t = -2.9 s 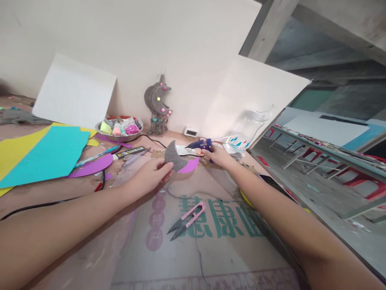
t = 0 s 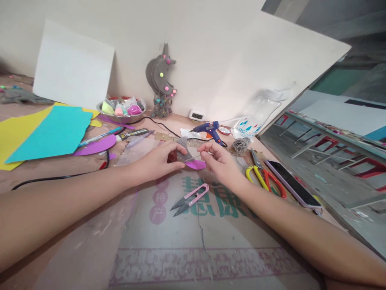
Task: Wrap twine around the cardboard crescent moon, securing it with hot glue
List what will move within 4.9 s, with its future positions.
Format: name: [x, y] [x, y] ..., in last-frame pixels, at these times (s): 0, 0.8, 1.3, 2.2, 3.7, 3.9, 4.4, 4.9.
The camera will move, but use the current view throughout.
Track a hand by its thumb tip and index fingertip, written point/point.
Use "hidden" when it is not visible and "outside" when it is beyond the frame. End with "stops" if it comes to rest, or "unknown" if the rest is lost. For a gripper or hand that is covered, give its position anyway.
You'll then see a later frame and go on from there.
twine-wrapped purple crescent moon: [186, 155] [187, 156] [186, 155] [184, 159] [190, 163] [190, 161] [192, 159] [194, 157]
left hand: [185, 164]/[187, 155] [182, 165]/[185, 159] [180, 147]/[184, 143] [180, 152]/[186, 152] [185, 155]/[189, 146] [191, 166]/[181, 167] [186, 161]/[182, 166] [175, 146]/[173, 159]
right hand: [201, 153]/[199, 152] [198, 165]/[194, 162] [198, 163]/[199, 167] [199, 162]/[200, 165] [194, 162]/[194, 167] [195, 161]/[195, 165] [198, 157]/[200, 160] [201, 155]/[202, 159]

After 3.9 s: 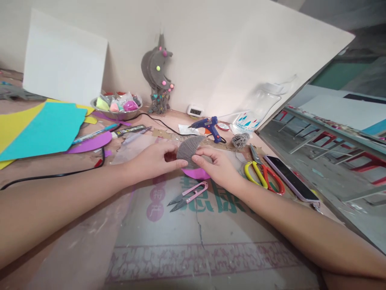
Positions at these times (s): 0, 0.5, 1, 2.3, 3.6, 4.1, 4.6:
twine-wrapped purple crescent moon: [188, 157] [190, 155] [192, 153] [191, 153] [186, 156] [184, 153] [182, 151]
pink thread snips: [188, 196] [188, 196] [188, 196] [188, 196] [188, 196] [181, 190] [202, 153]
left hand: [189, 162]/[179, 163] [184, 157]/[180, 162] [172, 142]/[170, 155] [176, 157]/[182, 156] [182, 150]/[177, 159] [178, 146]/[173, 155] [177, 145]/[170, 155]
right hand: [193, 157]/[193, 161] [196, 153]/[198, 156] [199, 150]/[200, 155] [198, 151]/[199, 155] [197, 153]/[195, 154] [185, 195]/[184, 189] [200, 157]/[196, 149]

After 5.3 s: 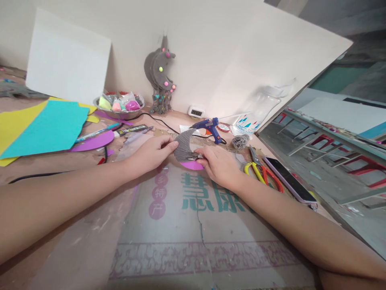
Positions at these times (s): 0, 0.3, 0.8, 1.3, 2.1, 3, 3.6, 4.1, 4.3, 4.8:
left hand: [179, 143]/[170, 154] [179, 144]/[172, 154] [179, 145]/[171, 154] [177, 151]/[168, 158] stops
right hand: [197, 160]/[196, 153] [197, 161]/[196, 155] [200, 158]/[198, 152] [190, 173]/[188, 161] stops

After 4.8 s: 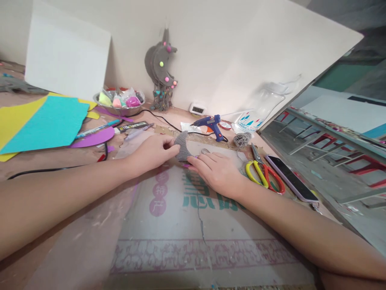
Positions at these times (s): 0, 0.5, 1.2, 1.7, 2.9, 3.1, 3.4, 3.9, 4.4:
twine-wrapped purple crescent moon: [183, 152] [183, 152] [183, 151] [183, 151] [187, 146] stops
left hand: [176, 149]/[170, 157] [176, 149]/[169, 155] [175, 149]/[169, 156] [176, 147]/[170, 155] [180, 140]/[172, 150] [177, 139]/[172, 149] [175, 133]/[169, 145] [182, 141]/[179, 150] [183, 142]/[180, 150]
right hand: [192, 170]/[190, 161] [191, 170]/[189, 160] [192, 170]/[190, 160] [193, 169]/[190, 158] [194, 191]/[188, 168] [199, 160]/[196, 143] [203, 149]/[200, 153] [201, 150]/[200, 156] [200, 150]/[197, 149]

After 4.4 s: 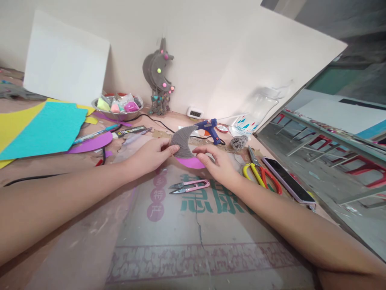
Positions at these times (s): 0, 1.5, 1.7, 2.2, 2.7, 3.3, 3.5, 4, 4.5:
twine-wrapped purple crescent moon: [183, 149] [187, 151] [188, 150] [188, 149] [191, 150] [186, 147] [182, 146] stops
pink thread snips: [190, 186] [190, 186] [190, 186] [190, 186] [190, 186] [190, 186] [184, 191] [200, 163] [197, 154]
left hand: [180, 146]/[178, 154] [185, 149]/[177, 163] [187, 158]/[173, 168] [182, 154]/[172, 162] [184, 157]/[175, 164] [180, 151]/[170, 161] [177, 148]/[166, 156] stops
right hand: [197, 154]/[194, 153] [189, 161]/[192, 166] [190, 159]/[195, 164] [191, 158]/[194, 167] [191, 158]/[196, 164] [193, 158]/[197, 161] [187, 199]/[186, 182] [205, 161]/[196, 163] [196, 158]/[195, 151]

